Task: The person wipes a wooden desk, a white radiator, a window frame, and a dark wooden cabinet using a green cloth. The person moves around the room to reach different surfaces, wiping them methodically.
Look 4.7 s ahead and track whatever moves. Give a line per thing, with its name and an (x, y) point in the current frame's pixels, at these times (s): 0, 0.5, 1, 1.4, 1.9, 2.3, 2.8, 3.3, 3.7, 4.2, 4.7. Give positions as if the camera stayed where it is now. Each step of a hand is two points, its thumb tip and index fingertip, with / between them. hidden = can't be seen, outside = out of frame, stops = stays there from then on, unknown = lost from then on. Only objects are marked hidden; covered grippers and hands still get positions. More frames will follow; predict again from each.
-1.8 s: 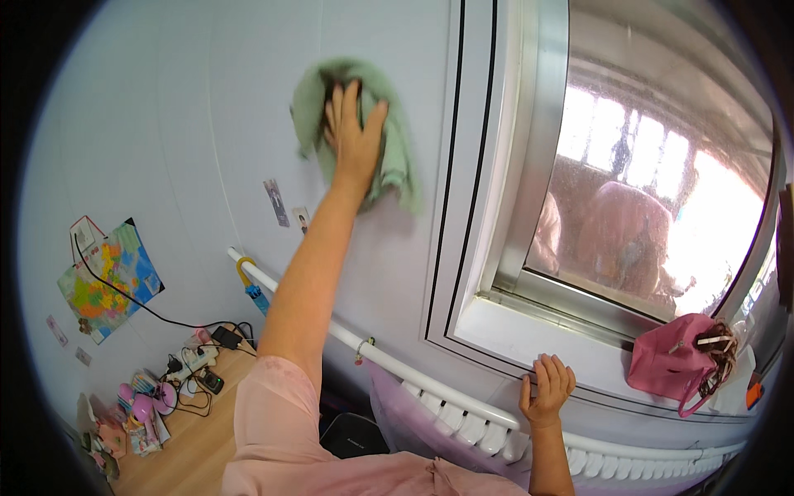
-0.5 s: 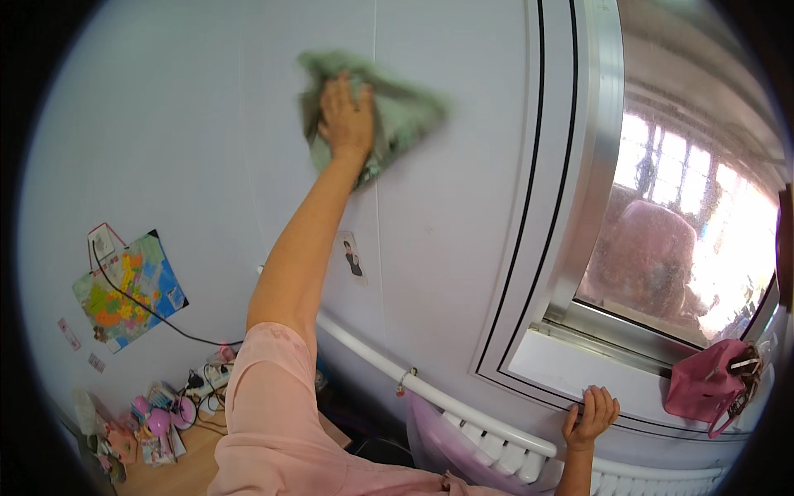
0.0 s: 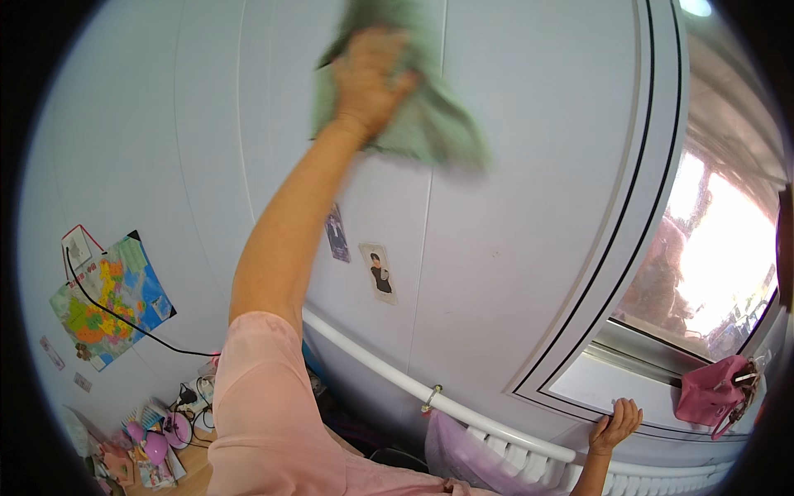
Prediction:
green cloth: (395, 93) (315, 263) (345, 314) (472, 362) (348, 367) (397, 371) (307, 307) (341, 333) (400, 383) (528, 443) (523, 435)
left hand: (417, 78)/(403, 35) (337, 258)/(320, 241) (357, 309)/(339, 294) (502, 378)/(489, 347) (337, 369)/(328, 348) (402, 365)/(394, 356) (311, 304)/(304, 296) (345, 331)/(338, 315) (382, 377)/(381, 373) (545, 471)/(552, 450) (535, 459)/(547, 442)

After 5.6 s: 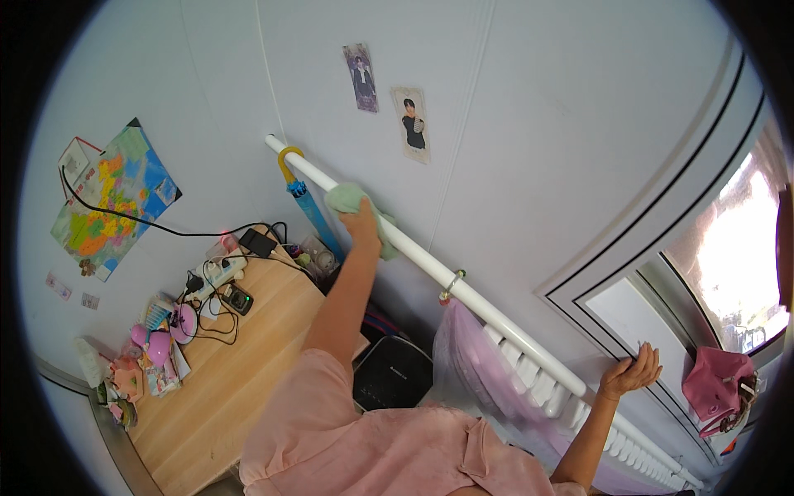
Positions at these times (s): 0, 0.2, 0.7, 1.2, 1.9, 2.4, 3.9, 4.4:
green cloth: (357, 211) (325, 189) (409, 218) (556, 152) (665, 358) (551, 355) (625, 426) (644, 449)
left hand: (364, 196)/(346, 200) (332, 175)/(312, 182) (430, 240)/(416, 216) (591, 188)/(566, 129) (654, 391)/(674, 372) (526, 367)/(555, 357) (630, 430)/(634, 412) (653, 450)/(657, 435)
right hand: (633, 357)/(647, 344) (634, 360)/(648, 346) (632, 358)/(645, 345) (623, 351)/(635, 337) (604, 425)/(624, 419) (537, 491)/(550, 486) outside outside

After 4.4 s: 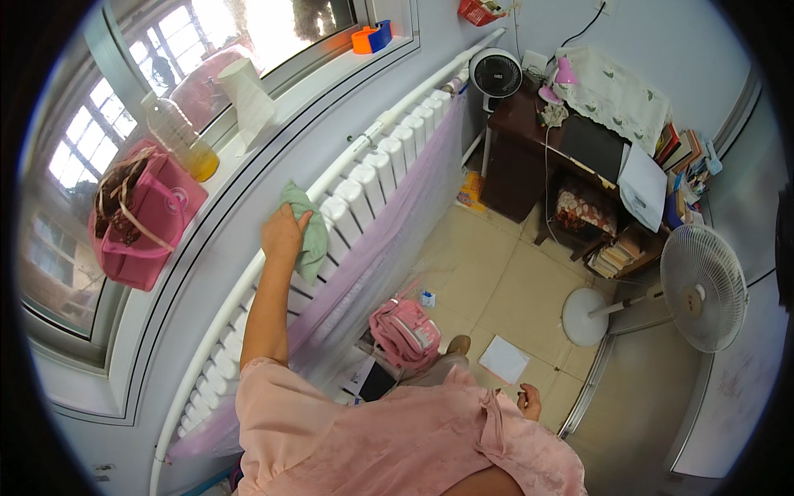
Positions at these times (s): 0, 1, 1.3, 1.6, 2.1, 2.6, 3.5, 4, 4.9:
green cloth: (305, 231) (375, 146) (399, 128) (424, 112) (442, 93) (470, 72) (456, 78) (426, 101) (456, 61)
left hand: (310, 214)/(289, 214) (377, 125)/(366, 133) (400, 106)/(390, 115) (420, 89)/(410, 100) (448, 79)/(432, 81) (474, 59)/(464, 58) (458, 74)/(445, 65) (426, 104)/(413, 91) (458, 65)/(451, 61)
right hand: (524, 394)/(522, 386) (537, 300)/(534, 292) (538, 250)/(534, 245) (548, 237)/(545, 232) (547, 211)/(543, 209) (541, 196)/(538, 193) (546, 179)/(542, 177) (536, 170)/(532, 167) (510, 115)/(506, 110)

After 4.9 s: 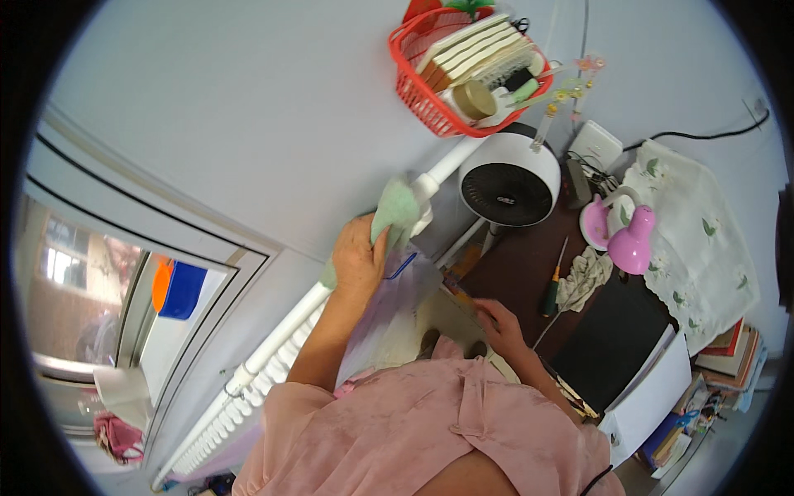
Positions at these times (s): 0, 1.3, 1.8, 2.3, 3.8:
green cloth: (388, 217) (516, 117) (544, 74) (543, 80) (564, 173)
left hand: (389, 229)/(377, 215) (368, 260)/(352, 239) (357, 266)/(343, 244) (358, 267)/(341, 247) (370, 250)/(354, 231)
right hand: (480, 314)/(477, 302) (488, 117)/(483, 109) (530, 74)/(538, 65) (522, 79)/(529, 73) (561, 199)/(582, 187)

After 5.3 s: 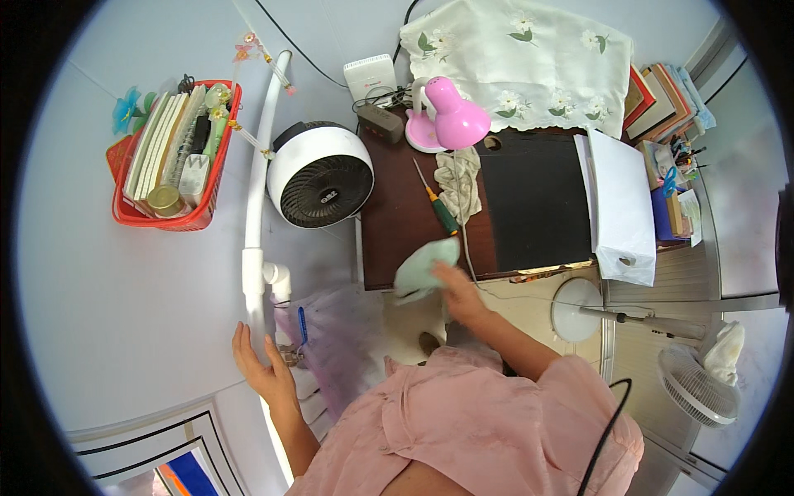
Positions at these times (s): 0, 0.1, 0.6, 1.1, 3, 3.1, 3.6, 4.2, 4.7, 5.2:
green cloth: (424, 268) (476, 233) (505, 183) (515, 198) outside outside outside (123, 405) (192, 374) (462, 217)
green and orange screwdriver: (435, 201) (435, 201) (435, 198) (425, 217) outside outside outside outside stops
left hand: (265, 338)/(243, 328) (300, 327)/(290, 314) (440, 220)/(417, 219) (436, 246)/(425, 246) outside outside outside outside outside (327, 325)/(317, 316)
right hand: (445, 290)/(432, 273) (486, 257)/(483, 236) (497, 189)/(502, 174) (520, 205)/(520, 189) outside outside outside (168, 410)/(155, 414) (214, 362)/(200, 369) (491, 231)/(476, 215)

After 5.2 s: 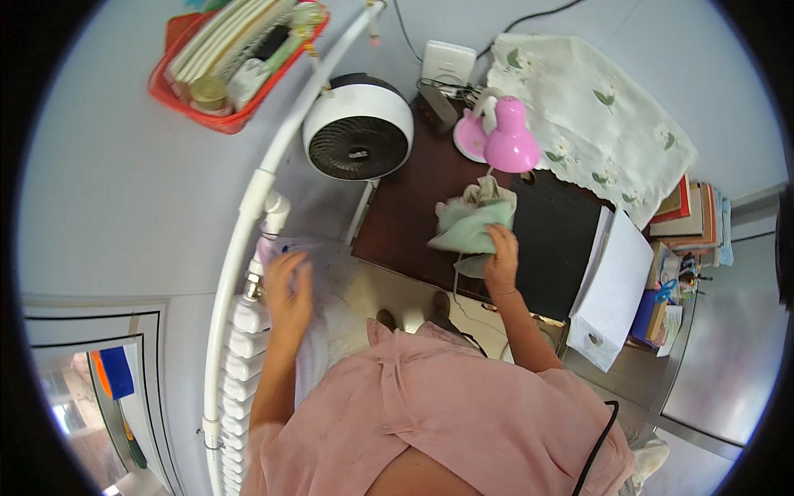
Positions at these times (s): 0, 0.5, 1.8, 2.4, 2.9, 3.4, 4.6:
green cloth: (471, 229) (511, 237) (421, 261) (537, 204) (526, 258) (514, 248) (509, 274)
crumpled beige rag: (484, 195) (471, 212) (379, 204) (429, 198) stops
left hand: (306, 273)/(301, 261) (440, 234)/(442, 221) (341, 175)/(370, 172) (427, 224)/(423, 205) (421, 225)/(417, 207) (419, 224)/(414, 208) (419, 217)/(414, 198)
right hand: (491, 254)/(485, 234) (527, 253)/(528, 234) (439, 284)/(432, 271) (525, 227)/(535, 212) (521, 286)/(531, 269) (515, 276)/(523, 259) (498, 304)/(508, 290)

